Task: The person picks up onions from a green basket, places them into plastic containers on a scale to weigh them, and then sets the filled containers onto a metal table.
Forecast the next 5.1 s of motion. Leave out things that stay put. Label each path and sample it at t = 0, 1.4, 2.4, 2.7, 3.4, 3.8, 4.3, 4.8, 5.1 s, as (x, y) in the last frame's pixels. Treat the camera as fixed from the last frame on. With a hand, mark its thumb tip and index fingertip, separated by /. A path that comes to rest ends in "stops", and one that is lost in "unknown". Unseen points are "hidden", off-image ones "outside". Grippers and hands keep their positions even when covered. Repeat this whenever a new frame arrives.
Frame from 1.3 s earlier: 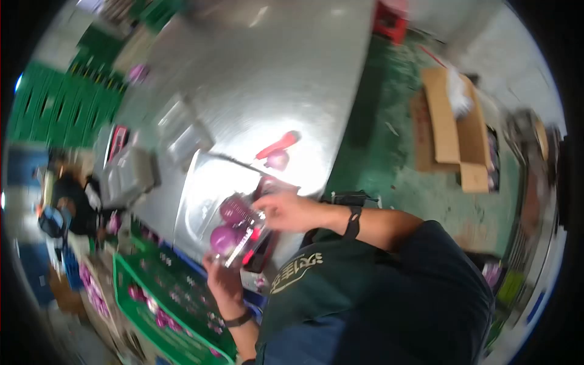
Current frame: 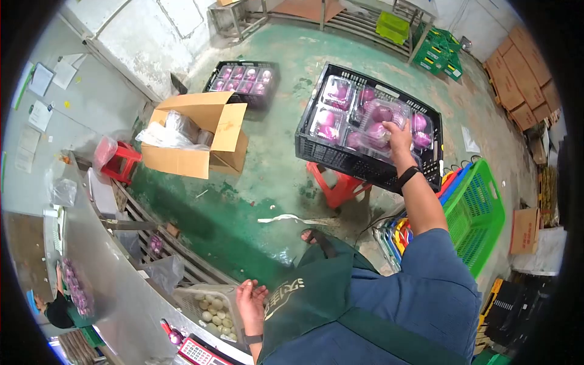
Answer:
left hand: (248, 284)/(248, 281) outside outside outside outside outside outside outside outside
right hand: (385, 122)/(400, 116) (229, 246)/(225, 235) outside outside outside outside outside outside outside

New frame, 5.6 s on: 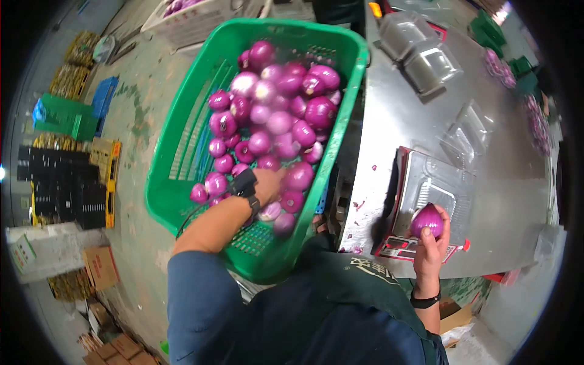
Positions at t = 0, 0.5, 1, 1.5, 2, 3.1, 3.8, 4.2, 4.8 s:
clear plastic clamshell container: (439, 190) (439, 190) (439, 190) (439, 190) (439, 190) (460, 223) (498, 243) (554, 175) (554, 175)
red onion: (427, 223) (458, 221) (461, 217) (441, 217) (443, 220) (443, 220) (471, 239) hidden hidden
red onion: (237, 160) (245, 178) (377, 283) (417, 248) (438, 225) (438, 225) (480, 232) hidden hidden
red onion: hidden (258, 148) (412, 255) (458, 201) (457, 211) (457, 211) (493, 228) hidden hidden
left hand: (281, 198)/(279, 177) (255, 159)/(255, 132) (411, 284)/(418, 222) (461, 216)/(463, 188) (425, 211)/(422, 198) (427, 234)/(424, 230) (466, 240)/(462, 228) unknown
right hand: (425, 228)/(434, 206) (460, 231)/(474, 212) (464, 237)/(482, 215) (453, 237)/(467, 221) (479, 218)/(486, 208) (460, 246)/(463, 235) (491, 241)/(486, 233) unknown

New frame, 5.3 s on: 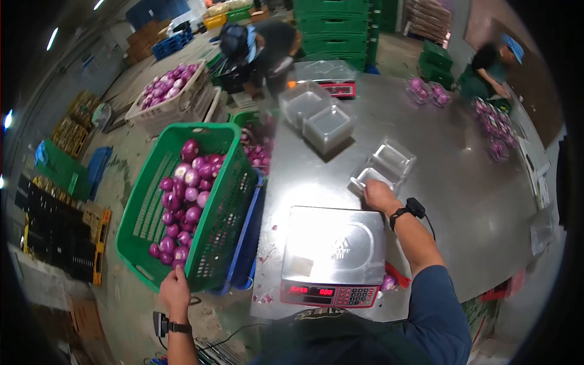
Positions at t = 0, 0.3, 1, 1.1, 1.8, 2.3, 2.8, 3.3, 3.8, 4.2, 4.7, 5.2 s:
clear plastic clamshell container: (383, 170) (381, 170) (339, 242) (339, 243) (336, 236) (336, 236) (336, 236) (336, 236) (336, 236) (336, 236) (336, 236) (337, 241)
red onion: hidden hidden (191, 177) (192, 177) (228, 225) (287, 247) (299, 237) (333, 250) (342, 262) stops
red onion: hidden hidden hidden hidden hidden (212, 168) (181, 180) (153, 193) (172, 243) (301, 267) (309, 264) (315, 261)
red onion: hidden hidden (166, 183) (166, 183) (166, 183) (166, 183) (166, 182) (153, 173) (168, 210) (308, 232) (339, 245) (335, 245)
left hand: (178, 266)/(180, 274) (164, 255)/(161, 260) (194, 185)/(190, 170) (194, 185)/(189, 168) (198, 186)/(201, 177) (211, 170)/(208, 160) (168, 179)/(159, 179) (149, 175)/(152, 170) (151, 220)/(177, 206) (313, 249)/(300, 218) (331, 258)/(336, 239) (295, 266)/(289, 254)
right hand: (366, 189)/(369, 189) (366, 186)/(372, 184) (304, 286)/(311, 271) (302, 282)/(308, 268) (205, 239)/(214, 203) (264, 243)/(289, 227) (274, 242)/(300, 217) (311, 260)/(333, 231) (328, 280)/(351, 248) (338, 280)/(356, 254) (344, 271)/(355, 258) (371, 222)/(379, 215)

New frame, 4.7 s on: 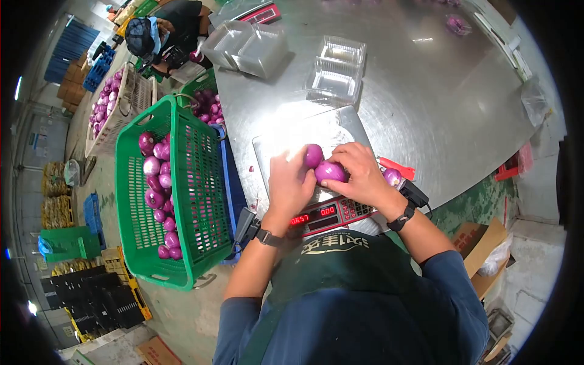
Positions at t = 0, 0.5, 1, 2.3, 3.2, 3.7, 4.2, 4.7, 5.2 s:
clear plastic clamshell container: (308, 146) (314, 154) (316, 169) (444, 32) stops
clear plastic clamshell container: (337, 70) (337, 70) (337, 70) (337, 70) (336, 72) (313, 155) (313, 148) stops
red onion: hidden hidden hidden hidden (183, 248) (202, 241) (157, 196) (269, 172) (317, 157)
red onion: hidden hidden hidden hidden hidden (207, 209) (207, 209) (207, 209) (176, 208)
left hand: (309, 172)/(304, 149) (276, 197)/(266, 187) (279, 201)/(278, 201) (222, 211)/(215, 207) (141, 243)/(137, 244) (197, 260)/(189, 248) (129, 207)/(147, 194) (192, 218)/(179, 210) (180, 214)/(172, 204)
right hand: (328, 181)/(333, 161) (337, 118)/(346, 109) (355, 191)/(347, 157) (411, 68)/(414, 67) (330, 92)/(338, 86) (296, 204)/(292, 187) (169, 225)/(151, 188) (224, 185)/(239, 158) (289, 168)/(309, 142)

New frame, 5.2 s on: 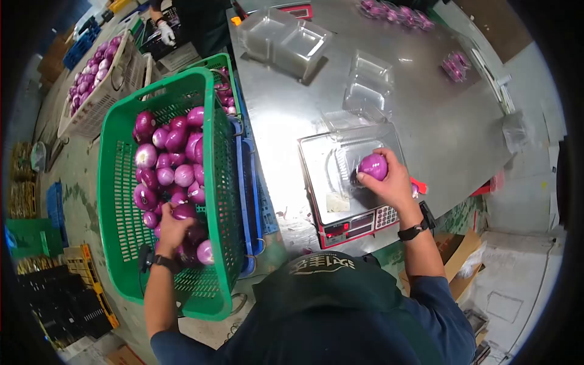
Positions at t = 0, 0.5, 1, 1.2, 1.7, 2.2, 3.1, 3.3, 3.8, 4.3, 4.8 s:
clear plastic clamshell container: (360, 155) (360, 155) (360, 155) (360, 155) (360, 155) (352, 162) (389, 165) (400, 158) (450, 71) stops
red onion: (372, 168) (390, 177) (403, 170) (397, 175) (379, 177) (379, 177) (417, 164) (427, 153) hidden hidden hidden
red onion: (183, 213) (192, 258) (357, 212) (370, 191) (355, 194) (355, 194) (396, 163) (412, 151) hidden hidden hidden
left hand: (191, 221)/(178, 207) (166, 282)/(187, 235) (378, 232)/(353, 188) (387, 208)/(373, 177) (339, 198)/(323, 190) (343, 221)/(339, 213) (394, 188)/(385, 176) (408, 178)/(399, 171) (270, 227)/(259, 221) (136, 272)/(132, 269) (194, 178)/(182, 163)
right hand: (362, 176)/(378, 154) (390, 192)/(389, 164) (417, 186)/(410, 156) (406, 191)/(411, 160) (402, 178)/(408, 164) (393, 139)/(392, 122) (432, 175)/(422, 164) (443, 154)/(431, 152) (417, 98)/(416, 94) (361, 108)/(366, 108) (365, 113)/(374, 111)

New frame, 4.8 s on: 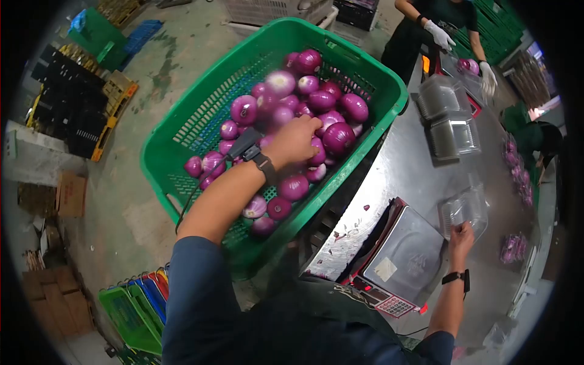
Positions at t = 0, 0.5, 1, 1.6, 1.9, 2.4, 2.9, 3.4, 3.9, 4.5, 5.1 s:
clear plastic clamshell container: (463, 214) (413, 256) (416, 248) (416, 248) (416, 248) (416, 248) (416, 248) (416, 248) (416, 248) (410, 256) (400, 266)
red onion: (339, 138) (334, 129) (410, 189) (420, 257) (414, 261) (414, 261) (409, 258) (409, 265) (395, 258) (389, 254) (389, 254)
red onion: hidden hidden hidden (312, 147) (302, 132) (352, 260) (420, 297) (425, 285) (409, 270) (406, 265) (406, 265)
left hand: (317, 148)/(319, 127) (333, 142)/(335, 111) (403, 170)/(399, 189) (321, 164)/(321, 142) (320, 157)/(324, 134) (386, 327)/(411, 274) (412, 287)/(424, 261) (413, 294)/(439, 275) (410, 292)/(427, 268) (389, 289)/(389, 278) (393, 286)/(393, 283)
right hand: (452, 228)/(458, 233) (391, 280)/(409, 263) (378, 207)/(445, 167) (409, 264)/(436, 253) (432, 281)/(442, 276) (375, 323)/(419, 291) (438, 324)/(442, 306) (443, 313)/(448, 294) (418, 296)/(441, 286) (453, 272)/(460, 260) (418, 312)/(423, 301)

